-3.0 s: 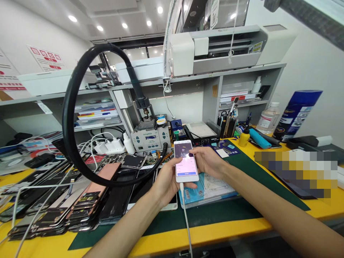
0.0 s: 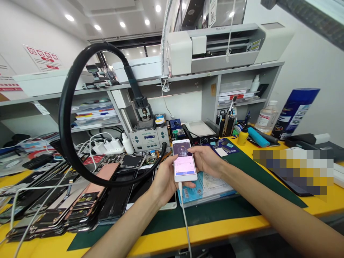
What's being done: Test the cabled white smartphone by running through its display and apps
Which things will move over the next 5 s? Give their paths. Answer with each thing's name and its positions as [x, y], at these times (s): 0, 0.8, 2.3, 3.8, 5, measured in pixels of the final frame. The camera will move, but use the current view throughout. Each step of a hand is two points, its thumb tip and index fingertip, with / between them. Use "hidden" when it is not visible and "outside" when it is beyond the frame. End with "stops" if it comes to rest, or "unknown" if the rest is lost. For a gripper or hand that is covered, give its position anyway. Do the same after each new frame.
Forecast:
left hand: [180, 155]/[188, 154] [180, 156]/[189, 155] [178, 155]/[188, 154] [174, 152]/[187, 151] [173, 152]/[186, 152]
right hand: [188, 150]/[179, 154] [187, 149]/[179, 154] [187, 156]/[180, 154] [188, 164]/[179, 155] [188, 171]/[178, 154]

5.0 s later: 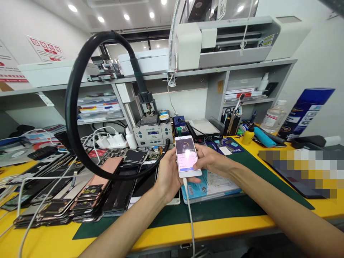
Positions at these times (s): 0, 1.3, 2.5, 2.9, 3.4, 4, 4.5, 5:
left hand: [178, 148]/[191, 148] [180, 147]/[195, 148] [190, 163]/[193, 149] [195, 171]/[194, 151] [191, 171]/[194, 152] [196, 172]/[194, 151] [195, 172]/[195, 152] [193, 170]/[194, 152]
right hand: [194, 168]/[183, 150] [194, 142]/[186, 148] [195, 149]/[185, 150] stops

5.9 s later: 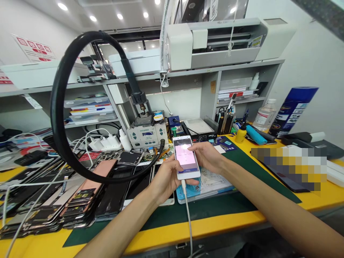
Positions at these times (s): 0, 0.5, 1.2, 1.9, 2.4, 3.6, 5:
left hand: [184, 170]/[187, 151] [184, 170]/[187, 150] [183, 167]/[187, 149] [180, 158]/[187, 150] [181, 155]/[188, 151] [181, 163]/[187, 150] [182, 154]/[189, 151]
right hand: [188, 149]/[179, 151] [187, 156]/[180, 151] [187, 154]/[179, 150] [188, 150]/[179, 150] [188, 149]/[179, 150] [187, 143]/[178, 147] [187, 142]/[177, 148]

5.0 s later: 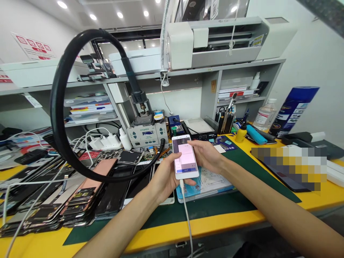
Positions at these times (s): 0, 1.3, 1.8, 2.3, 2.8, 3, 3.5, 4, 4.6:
white smartphone: [185, 156] [183, 156] [183, 154] [182, 149] [183, 152] [183, 151] [182, 152] stops
left hand: [182, 154]/[189, 151] [173, 148]/[186, 147] [166, 145]/[186, 146] [164, 143]/[184, 144] [166, 144]/[185, 145] stops
right hand: [187, 141]/[177, 147] [190, 158]/[180, 150] [190, 162]/[179, 149] [185, 158]/[177, 146] [184, 150]/[178, 146] [184, 151]/[178, 148] [184, 147]/[178, 148] [182, 151]/[178, 148] [185, 152]/[177, 147]

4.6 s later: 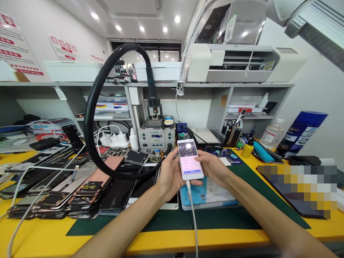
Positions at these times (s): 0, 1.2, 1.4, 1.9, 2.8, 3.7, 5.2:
right hand: [194, 159]/[186, 153] [196, 171]/[186, 153] [193, 166]/[186, 154] [194, 169]/[186, 154] [193, 153]/[186, 152] stops

